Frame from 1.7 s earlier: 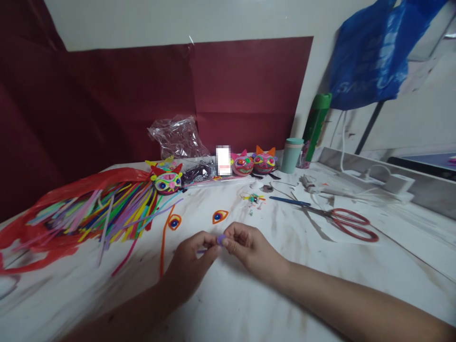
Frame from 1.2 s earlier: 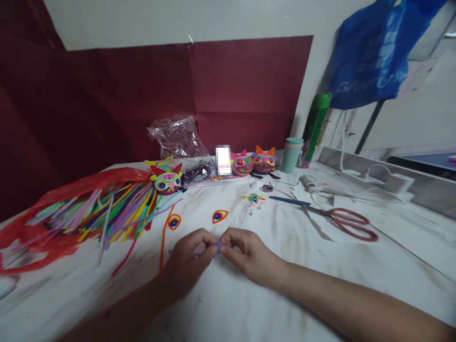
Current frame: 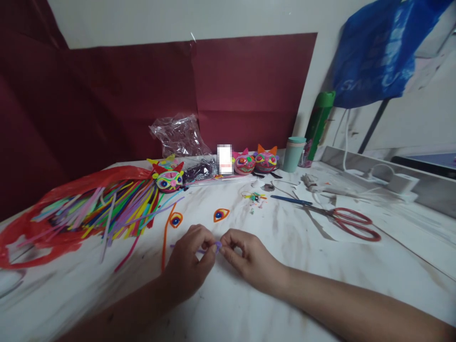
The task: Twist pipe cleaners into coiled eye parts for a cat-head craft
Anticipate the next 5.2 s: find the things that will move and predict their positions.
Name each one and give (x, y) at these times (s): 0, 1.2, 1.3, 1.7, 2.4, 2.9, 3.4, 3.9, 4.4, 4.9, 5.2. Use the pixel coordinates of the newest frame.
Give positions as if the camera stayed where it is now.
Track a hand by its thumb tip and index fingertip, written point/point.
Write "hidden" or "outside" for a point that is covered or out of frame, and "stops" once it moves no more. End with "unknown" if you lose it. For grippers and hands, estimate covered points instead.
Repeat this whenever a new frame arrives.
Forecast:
right hand: (222, 248)/(224, 255) (222, 237)/(222, 245) (223, 240)/(223, 249) (225, 243)/(223, 250) (224, 248)/(224, 257) (222, 239)/(227, 249) (225, 245)/(225, 252) (220, 245)/(222, 248) (220, 241)/(221, 250) (223, 248)/(228, 259) (218, 244)/(220, 246)

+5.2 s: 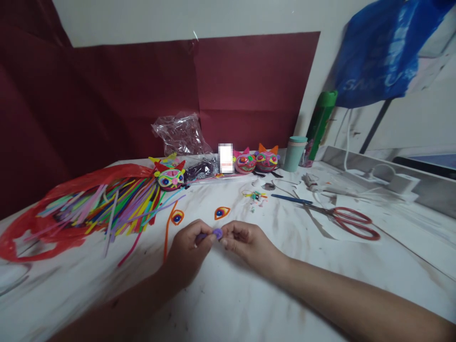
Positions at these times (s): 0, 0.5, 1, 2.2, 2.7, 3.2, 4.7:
purple pipe cleaner: (217, 234) (221, 239) (218, 233) (220, 235) (220, 241) (220, 246) (220, 235)
left hand: (215, 236)/(214, 244) (215, 241)/(217, 248) (215, 238)/(217, 245) (218, 239)/(219, 247) (212, 241)/(215, 247) (214, 245)/(215, 253) (216, 239)/(217, 247)
right hand: (220, 239)/(221, 242) (225, 239)/(226, 247) (220, 236)/(223, 242) (223, 237)/(226, 248) (226, 243)/(228, 250) (228, 248)/(228, 255) (220, 237)/(222, 245)

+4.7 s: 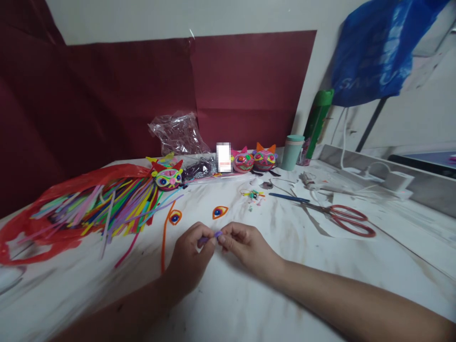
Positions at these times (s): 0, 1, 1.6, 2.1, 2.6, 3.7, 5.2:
right hand: (218, 237)/(219, 245) (218, 241)/(218, 246) (223, 239)/(225, 247) (217, 242)/(219, 245) (222, 240)/(224, 248) (226, 245)/(225, 251) (217, 241)/(220, 245)

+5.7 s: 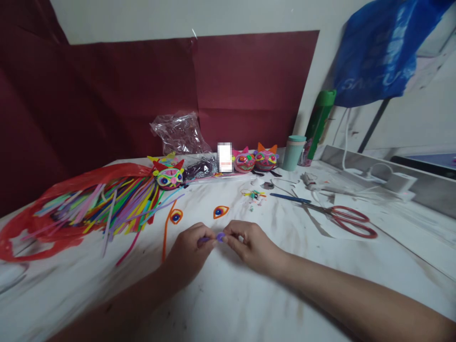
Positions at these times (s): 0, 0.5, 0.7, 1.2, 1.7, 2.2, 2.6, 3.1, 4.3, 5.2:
purple pipe cleaner: (219, 237) (213, 229) (211, 227) (221, 235) (217, 237) (219, 233) (220, 243) (220, 234) stops
left hand: (213, 240)/(214, 246) (212, 232)/(210, 237) (210, 232)/(206, 236) (216, 239)/(216, 246) (214, 239)/(212, 246) (216, 238)/(216, 244) (214, 243)/(214, 250) (215, 239)/(215, 246) (214, 238)/(214, 246) (213, 236)/(213, 242)

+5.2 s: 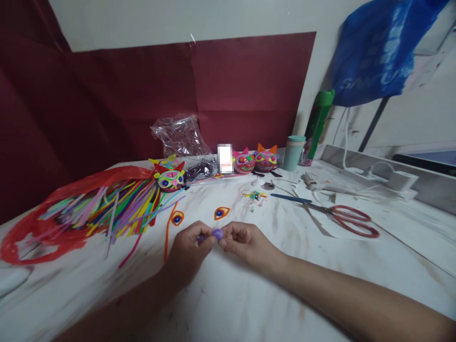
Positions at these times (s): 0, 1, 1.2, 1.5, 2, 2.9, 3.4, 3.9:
purple pipe cleaner: (217, 234) (220, 244) (220, 243) (220, 243) (217, 233) (220, 241) (219, 244) (222, 232)
left hand: (214, 237)/(214, 243) (213, 246)/(216, 253) (214, 245)/(216, 252) (212, 244)/(215, 251) (213, 235)/(213, 242) (213, 240)/(214, 247) (215, 242)/(215, 249) (217, 238)/(218, 243)
right hand: (219, 241)/(221, 243) (222, 243)/(227, 252) (225, 243)/(228, 252) (224, 241)/(227, 250) (219, 236)/(218, 238) (223, 240)/(229, 250) (222, 245)/(226, 254) (221, 232)/(228, 245)

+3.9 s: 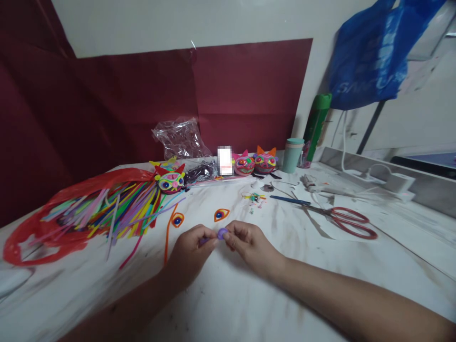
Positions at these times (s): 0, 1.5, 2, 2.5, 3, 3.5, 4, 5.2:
purple pipe cleaner: (222, 234) (220, 250) (221, 237) (221, 244) (225, 230) (221, 242) (218, 246) (220, 237)
left hand: (217, 239)/(217, 245) (215, 250)/(216, 257) (215, 241)/(214, 247) (214, 242)/(216, 249) (216, 241)/(219, 249) (215, 240)/(218, 249) (215, 243)/(212, 251) (217, 241)/(213, 251)
right hand: (221, 233)/(227, 246) (223, 251)/(229, 261) (220, 241)/(225, 252) (222, 246)/(229, 256) (223, 231)/(230, 243) (220, 245)/(234, 255) (219, 255)/(223, 257) (222, 238)/(227, 250)

